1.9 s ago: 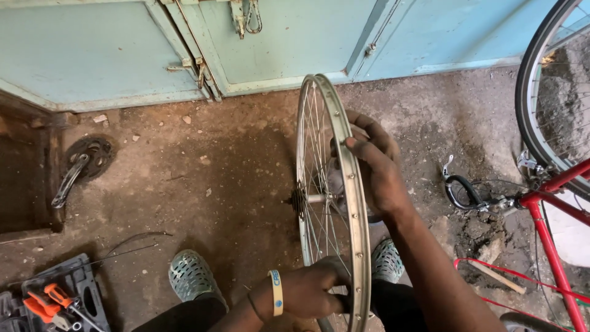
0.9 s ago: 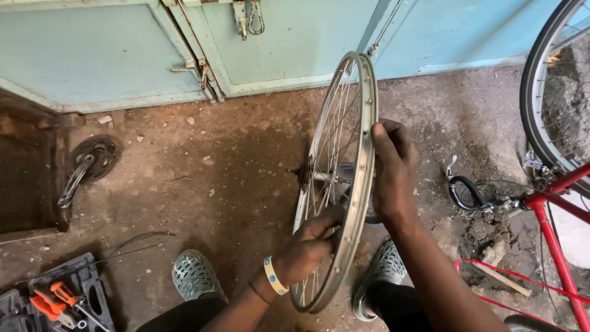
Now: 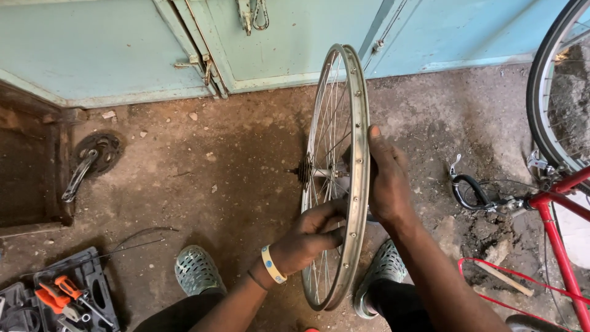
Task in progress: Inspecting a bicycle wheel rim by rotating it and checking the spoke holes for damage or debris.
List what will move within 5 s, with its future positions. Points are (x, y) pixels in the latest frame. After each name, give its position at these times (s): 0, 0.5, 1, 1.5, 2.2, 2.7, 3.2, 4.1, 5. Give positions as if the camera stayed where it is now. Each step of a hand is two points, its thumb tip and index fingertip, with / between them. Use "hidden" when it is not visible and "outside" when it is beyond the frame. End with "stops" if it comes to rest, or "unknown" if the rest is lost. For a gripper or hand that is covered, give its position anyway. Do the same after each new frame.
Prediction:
silver spoked bicycle wheel without tire: (336, 175) (338, 175) (339, 175) (337, 175) (323, 168) (332, 160) stops
left hand: (351, 236)/(364, 215) (350, 233)/(361, 215) (348, 233)/(369, 205) (350, 221)/(369, 206) (332, 204)/(344, 194) (350, 225)/(352, 212) (347, 221)/(359, 218) (347, 221)/(365, 213) (350, 220)/(366, 208)
right hand: (374, 154)/(369, 132) (386, 131)/(360, 155) (390, 133)/(359, 157) (387, 135)/(358, 157) (342, 158)/(344, 158) (364, 140)/(354, 153) (357, 148)/(347, 156) (360, 150)/(353, 159) (361, 151)/(355, 157)

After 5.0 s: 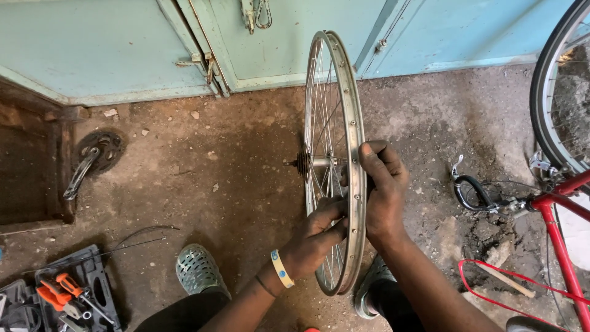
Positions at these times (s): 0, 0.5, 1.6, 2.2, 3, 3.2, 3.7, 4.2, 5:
silver spoked bicycle wheel without tire: (335, 162) (335, 163) (335, 162) (335, 163) (325, 169) (318, 172) (318, 183) (322, 180) (325, 188)
left hand: (354, 220)/(369, 208) (351, 225)/(359, 222) (353, 230)/(357, 221) (353, 224)/(364, 221) (319, 183)/(327, 166) (320, 188)/(330, 176) (336, 209)/(344, 189) (339, 211)/(345, 198) (330, 196)/(334, 189)
right hand: (365, 151)/(359, 157) (367, 151)/(360, 157) (367, 149)/(360, 157) (368, 151)/(359, 157) (354, 166)/(339, 174) (370, 153)/(354, 169) (325, 171)/(316, 168) (335, 168)/(325, 164) (362, 153)/(353, 142)

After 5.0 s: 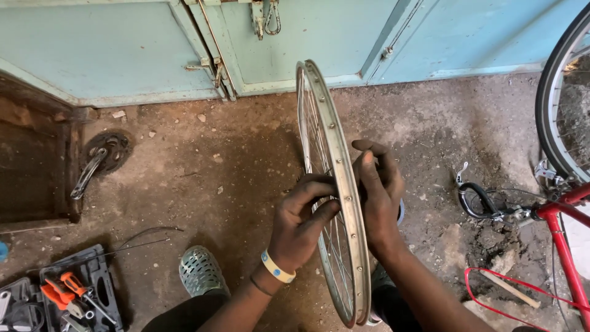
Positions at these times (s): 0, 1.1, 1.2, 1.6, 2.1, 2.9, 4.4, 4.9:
silver spoked bicycle wheel without tire: (333, 191) (344, 202) (344, 202) (343, 202) (344, 202) (344, 203) (335, 206) (337, 207)
left hand: (338, 199)/(342, 191) (363, 227)/(380, 206) (365, 232)/(379, 203) (365, 231)/(379, 211) (369, 239)/(374, 224) (369, 230)/(372, 231) (346, 205)/(359, 198) (350, 211)/(363, 201)
right hand: (370, 157)/(360, 145) (371, 159)/(355, 158) (372, 158)/(358, 155) (376, 159)/(363, 160) (379, 157)/(366, 162) (378, 157)/(370, 159) (356, 173)/(343, 168) (358, 172)/(346, 167)

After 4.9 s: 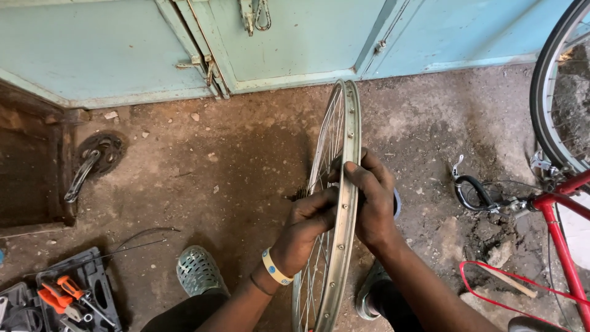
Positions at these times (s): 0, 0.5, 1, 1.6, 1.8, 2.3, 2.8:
left hand: (342, 208)/(355, 198) (339, 204)/(349, 202) (344, 206)/(344, 191) (335, 211)/(340, 188) (342, 218)/(353, 204) (352, 220)/(359, 206) (351, 223)/(360, 208)
right hand: (349, 169)/(338, 164) (349, 168)/(337, 166) (364, 153)/(351, 144) (359, 151)/(337, 146) (360, 152)/(352, 164) (360, 156)/(354, 169) (362, 156)/(356, 171)

